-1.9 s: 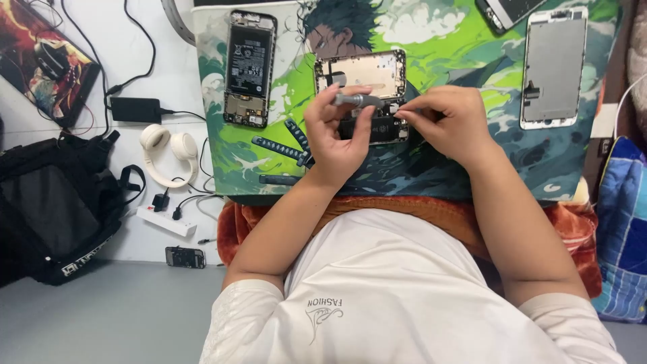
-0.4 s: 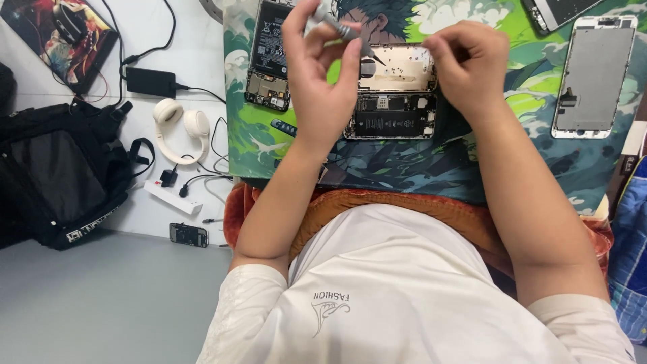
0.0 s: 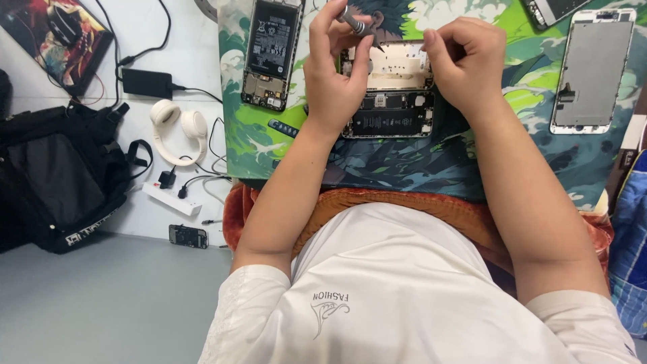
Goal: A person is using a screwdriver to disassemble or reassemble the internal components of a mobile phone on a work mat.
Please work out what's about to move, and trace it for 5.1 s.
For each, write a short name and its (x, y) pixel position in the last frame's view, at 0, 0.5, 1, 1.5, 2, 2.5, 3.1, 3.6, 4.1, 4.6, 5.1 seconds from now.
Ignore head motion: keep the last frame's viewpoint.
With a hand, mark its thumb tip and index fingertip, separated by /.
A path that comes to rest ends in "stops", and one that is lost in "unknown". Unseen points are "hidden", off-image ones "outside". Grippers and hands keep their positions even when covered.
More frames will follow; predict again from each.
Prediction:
grey precision screwdriver: (360, 27) (363, 30) (377, 46) (388, 58) (394, 66) (401, 75) (401, 75) (409, 88) (412, 89) (416, 92) (412, 85)
left hand: (368, 39)/(346, 5) (371, 42)/(346, 6) (387, 60)/(367, 24) (394, 70)/(385, 40) (399, 77)/(395, 45) (406, 87)/(407, 58) (406, 87)/(409, 56) (419, 85)/(422, 81) (415, 80)/(429, 76) (434, 93)/(424, 86) (425, 92)/(433, 64)
right hand: (426, 29)/(428, 51) (402, 56)/(408, 57) (399, 67)/(402, 70) (400, 72)/(401, 74) (432, 50)/(443, 60) (421, 92)/(449, 88) (421, 91)/(448, 88) (415, 91)/(447, 87) (421, 90)/(446, 88) stops

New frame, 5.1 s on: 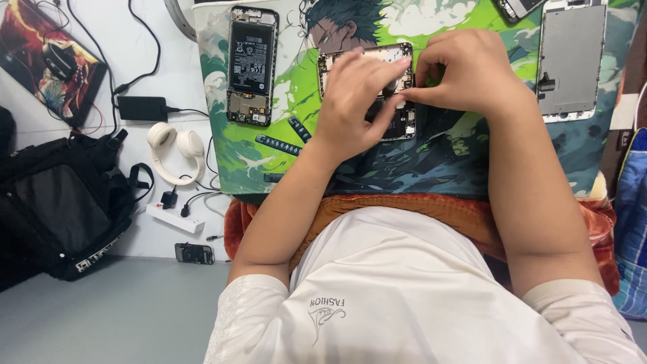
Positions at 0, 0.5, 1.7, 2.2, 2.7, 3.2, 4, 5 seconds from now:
grey precision screwdriver: (389, 89) (347, 50) (343, 49) (340, 50) (337, 48) (346, 56) (349, 57) (379, 81)
left hand: (403, 94)/(405, 67) (358, 62)/(336, 31) (358, 59)/(327, 30) (354, 59)/(318, 30) (349, 55)/(308, 27) (360, 66)/(323, 41) (364, 67)/(329, 40) (393, 93)/(380, 62)
right hand: (403, 90)/(423, 88) (400, 89)/(425, 86) (366, 71)/(378, 75) (386, 59)/(393, 61) (375, 69)/(383, 68) (376, 72)/(384, 68) (377, 71)/(384, 72) (410, 99)/(421, 90)

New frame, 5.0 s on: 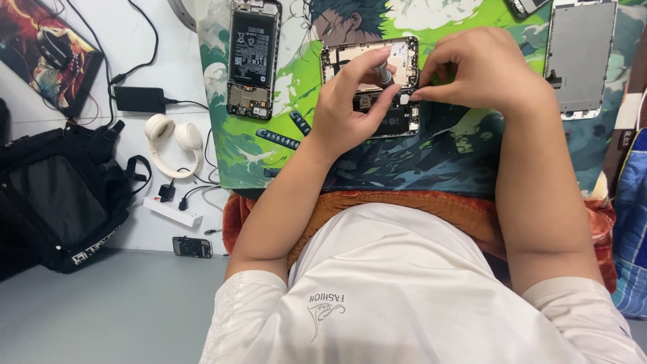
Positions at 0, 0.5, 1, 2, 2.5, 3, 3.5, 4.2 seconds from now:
grey precision screwdriver: (384, 76) (394, 82) (407, 93) (416, 95) hidden hidden hidden (386, 68)
left hand: (397, 88)/(386, 56) (404, 94)/(400, 62) (419, 107)/(412, 78) (416, 102)/(427, 79) (448, 115)/(435, 111) (427, 99)/(430, 102) (420, 101)/(441, 106) (398, 82)/(390, 54)
right hand: (414, 95)/(426, 86) (415, 94)/(426, 86) (418, 90)/(425, 86) (424, 85)/(438, 82) (415, 90)/(427, 86) (417, 93)/(428, 85) (425, 87)/(437, 86) (413, 94)/(424, 88)

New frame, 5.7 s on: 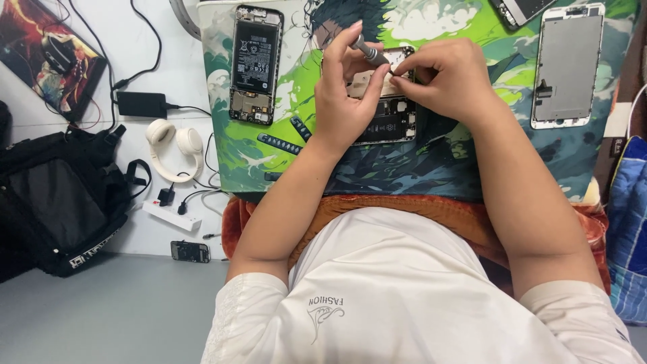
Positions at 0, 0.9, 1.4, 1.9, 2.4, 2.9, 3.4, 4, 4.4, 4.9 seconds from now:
grey precision screwdriver: (372, 55) (377, 65) (372, 74) (414, 109) (416, 111) (372, 69) (383, 74) (386, 77) hidden hidden
left hand: (387, 70)/(361, 30) (389, 78)/(368, 41) (387, 87)/(359, 51) (419, 120)/(425, 92) (422, 121)/(428, 95) (385, 84)/(366, 41) (393, 90)/(381, 47) (394, 93)/(388, 53) (415, 109)/(419, 103) (416, 111)/(407, 117)
right hand: (393, 75)/(397, 77) (407, 82)/(408, 68) (416, 98)/(434, 90) (423, 90)/(431, 87) (424, 90)/(431, 89) (418, 98)/(433, 88) (418, 99)/(433, 89) (418, 98)/(433, 88) (425, 93)/(431, 88) (419, 96)/(431, 90)

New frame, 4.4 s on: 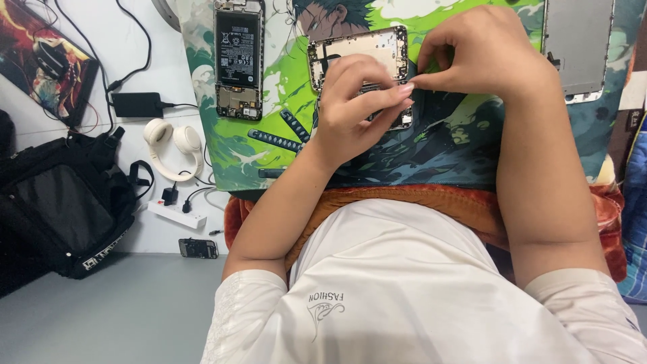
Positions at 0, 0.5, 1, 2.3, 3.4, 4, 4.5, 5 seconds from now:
grey precision screwdriver: hidden hidden hidden (337, 37) (368, 57) (358, 66) (393, 96) (396, 104)
left hand: (406, 95)/(409, 89) (407, 97)/(398, 105) (396, 89)/(407, 93) (352, 50)/(317, 14) (380, 69)/(369, 44) (375, 81)/(346, 41) (404, 110)/(394, 83) (403, 117)/(398, 92)
right hand: (420, 75)/(427, 68) (415, 79)/(427, 71) (417, 77)/(426, 71) (404, 56)/(416, 58) (384, 66)/(387, 66) (411, 65)/(430, 63) (409, 82)/(429, 70) (410, 83)/(428, 69)

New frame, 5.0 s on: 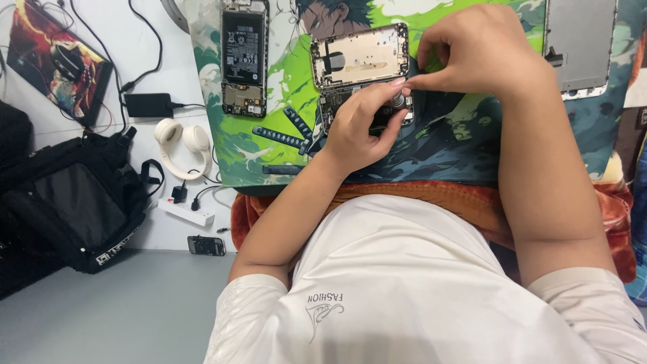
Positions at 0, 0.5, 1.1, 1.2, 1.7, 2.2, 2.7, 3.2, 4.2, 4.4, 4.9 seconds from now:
grey precision screwdriver: (397, 100) (416, 122) (369, 65) (361, 56) (323, 10) (345, 25) (344, 30) (352, 33) (378, 49) (370, 47) (347, 73)
left hand: (405, 113)/(398, 88) (421, 119)/(418, 119) (421, 119)/(421, 118) (428, 121)/(423, 108) (337, 23)/outside (360, 42)/outside (360, 45)/outside (372, 48)/(334, 4) (388, 62)/(381, 30) (385, 61)/(366, 27) (361, 85)/(320, 50)
right hand: (413, 81)/(431, 66) (411, 81)/(433, 67) (409, 80)/(430, 69) (414, 75)/(431, 71) (407, 84)/(430, 66) (402, 78)/(432, 62) (397, 58)/(404, 49) (379, 63)/(383, 66) (397, 63)/(410, 75) (388, 70)/(388, 68) (409, 68)/(427, 64)

